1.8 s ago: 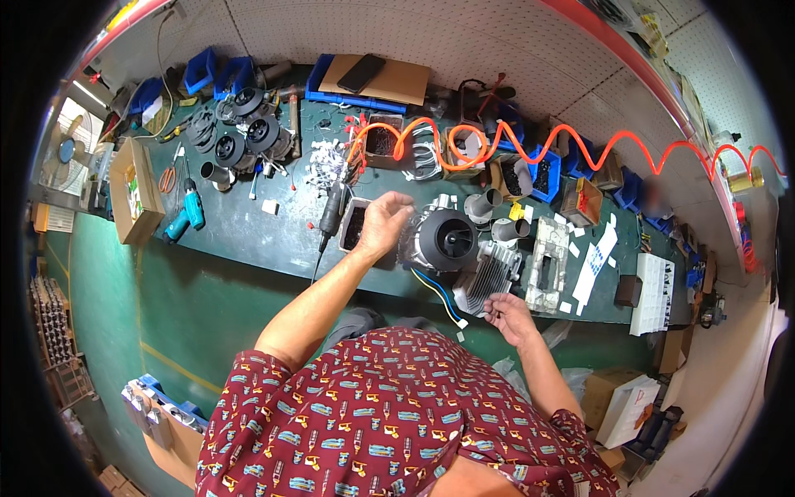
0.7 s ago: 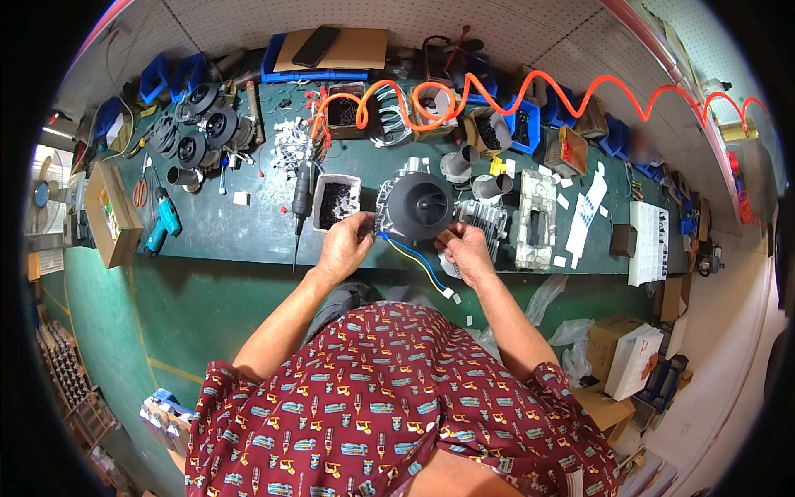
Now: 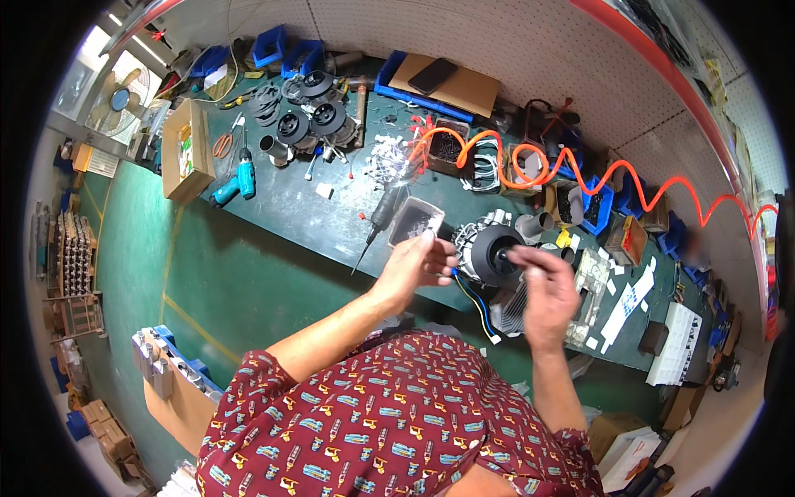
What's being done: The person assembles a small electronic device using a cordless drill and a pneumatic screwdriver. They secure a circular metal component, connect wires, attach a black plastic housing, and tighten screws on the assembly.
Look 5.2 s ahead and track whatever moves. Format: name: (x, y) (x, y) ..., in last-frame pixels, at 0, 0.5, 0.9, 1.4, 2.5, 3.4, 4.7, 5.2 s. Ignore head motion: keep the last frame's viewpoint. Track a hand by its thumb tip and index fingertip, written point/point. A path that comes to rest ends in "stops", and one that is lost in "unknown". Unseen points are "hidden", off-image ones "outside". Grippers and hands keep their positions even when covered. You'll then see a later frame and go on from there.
pneumatic screwdriver with orange hose: (386, 209) (386, 209) (380, 205) (387, 193) (552, 136) (562, 169) (611, 246) (615, 268)
left hand: (430, 232)/(450, 250) (354, 215)/(352, 216) (382, 212)/(375, 198) (388, 213)/(382, 205) (502, 101)/(505, 85) (529, 148)/(523, 132) (558, 225)/(563, 201) (563, 248)/(567, 238)
right hand: (525, 269)/(522, 252) (557, 280)/(566, 268) (526, 309)/(534, 300) (510, 309)/(524, 297) (476, 281)/(487, 276) (476, 283)/(489, 276) (484, 262)/(499, 251) (480, 260)/(500, 249)

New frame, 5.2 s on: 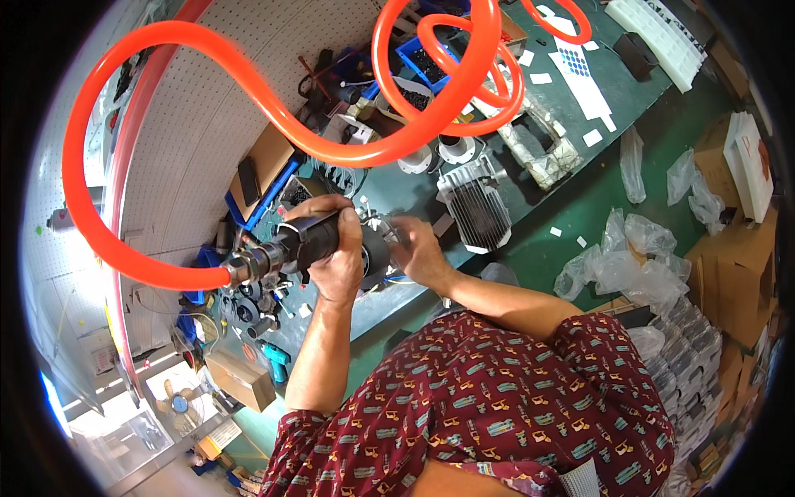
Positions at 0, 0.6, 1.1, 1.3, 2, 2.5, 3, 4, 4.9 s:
pneumatic screwdriver with orange hose: (311, 239) (305, 236) (300, 232) (243, 246) (269, 325) (265, 327) (265, 325) (315, 297) (311, 297)
metal motor assembly with black fan: (376, 248) (371, 252) (370, 252) (366, 247) (382, 229) (385, 225) stops
left hand: (354, 214)/(341, 207) (348, 211)/(325, 208) (335, 205)/(314, 194) (285, 212)/(269, 201) (293, 304)/(277, 296) (290, 308)/(273, 300) (290, 303)/(274, 297) (348, 290)/(336, 281) (344, 286)/(332, 281)
right hand: (393, 247)/(394, 221) (392, 246)/(394, 221) (391, 246)/(393, 225) (390, 246)/(395, 220) (396, 261)/(399, 215) (422, 245)/(420, 232) (420, 244)/(423, 235) stops

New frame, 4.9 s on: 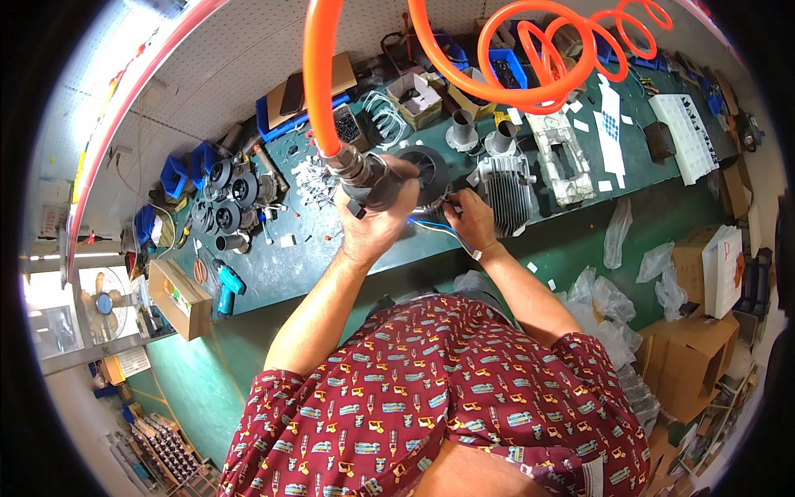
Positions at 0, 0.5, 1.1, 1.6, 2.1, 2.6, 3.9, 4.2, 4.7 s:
pneumatic screwdriver with orange hose: (370, 181) (355, 182) (340, 185) (352, 193) (354, 189) (353, 197) (360, 187) (363, 191) (365, 192)
metal motor assembly with black fan: (425, 179) (419, 179) (408, 182) (410, 185) (412, 183) stops
left hand: (410, 184)/(405, 172) (399, 177)/(396, 169) (384, 176)/(372, 174) (389, 187)/(378, 184) (397, 183)/(390, 173) (387, 191)/(381, 171) (399, 183)/(386, 178) stops
right hand: (446, 206)/(453, 199) (445, 206)/(451, 200) (442, 207)/(445, 201) (442, 207)/(447, 200) (421, 210)/(442, 167) stops

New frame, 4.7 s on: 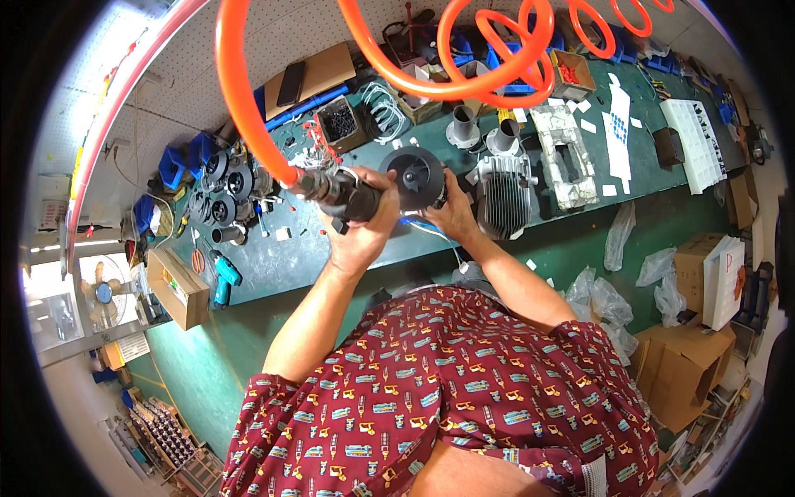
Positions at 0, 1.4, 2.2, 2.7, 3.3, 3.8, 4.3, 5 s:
pneumatic screwdriver with orange hose: (353, 199) (347, 116) (350, 119) (370, 120) (367, 120) (378, 113) (368, 103) (391, 206)
metal motor assembly with black fan: (414, 181) (400, 196) (398, 197) (401, 193) (400, 195) (400, 191) (401, 185) (407, 181)
left hand: (392, 194)/(377, 185) (381, 109)/(367, 94) (383, 112)/(364, 94) (419, 120)/(397, 94) (411, 123)/(397, 100) (421, 117)/(411, 106) (424, 106)/(417, 82) (435, 197)/(415, 172)

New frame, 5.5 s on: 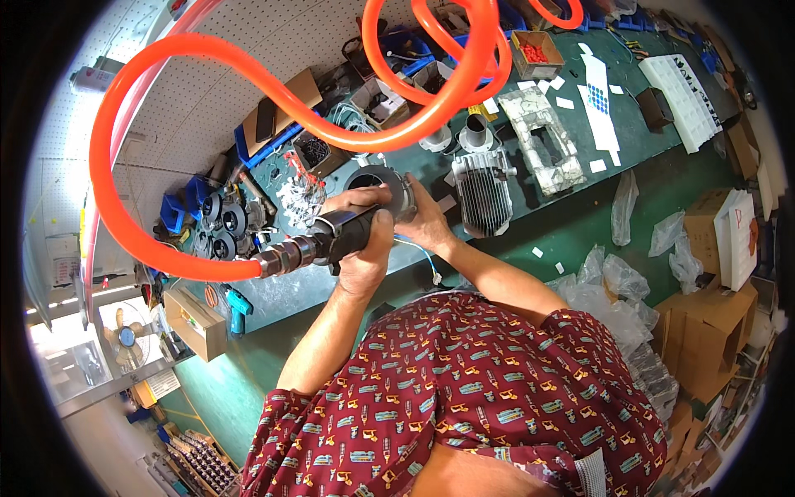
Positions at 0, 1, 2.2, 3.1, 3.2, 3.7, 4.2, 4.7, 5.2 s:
pneumatic screwdriver with orange hose: (344, 234) (373, 197) (317, 159) (254, 188) (256, 186) (299, 146) (319, 133) (330, 135) (254, 131)
metal motor assembly with black fan: (383, 195) hidden (418, 198) (411, 181) (412, 181) (418, 179) (418, 182) (420, 186) (409, 184)
left hand: (385, 215)/(364, 196) (408, 198)/(403, 173) (375, 184)/(370, 158) (276, 173)/(271, 169) (279, 173)/(274, 169) (323, 155)/(316, 137) (346, 152)/(340, 133) (356, 151)/(343, 142) (280, 140)/(273, 123)
right hand: (391, 223)/(411, 175) (383, 223)/(399, 175) (398, 213)/(415, 172) (408, 212)/(408, 188) (408, 212)/(408, 188) (413, 212)/(411, 192) (409, 214)/(413, 192) (414, 212)/(418, 193) (412, 216)/(414, 186)

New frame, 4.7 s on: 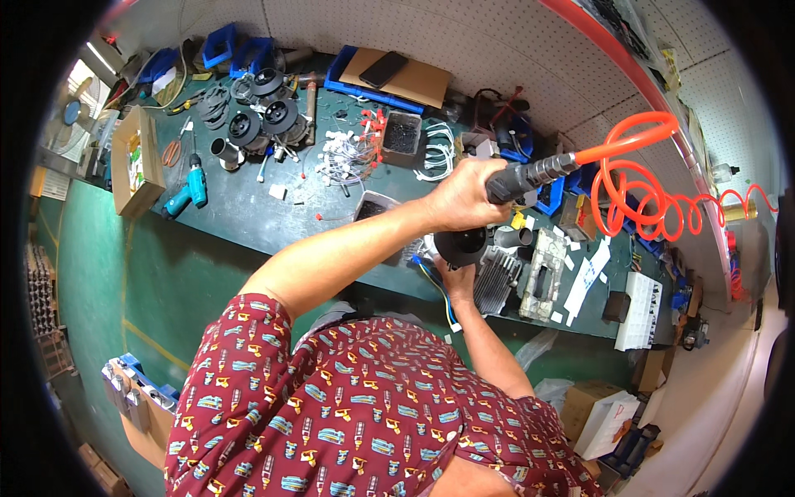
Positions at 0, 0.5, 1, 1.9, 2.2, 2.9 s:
pneumatic screwdriver with orange hose: (509, 183) (458, 104) (426, 157) (437, 171) (457, 174) (457, 174)
metal motor assembly with black fan: (456, 242) (452, 235) (436, 244) (417, 231) (420, 236) (434, 229)
left hand: (507, 208)/(504, 193) (465, 135)/(470, 115) (426, 171)/(421, 155) (431, 178)/(426, 164) (448, 237)/(453, 208) (461, 216)/(455, 194)
right hand: (435, 256)/(446, 244) (433, 258)/(451, 238) (457, 274)/(452, 269) (445, 263)/(402, 254) (441, 261)/(405, 242) (444, 263)/(415, 264)

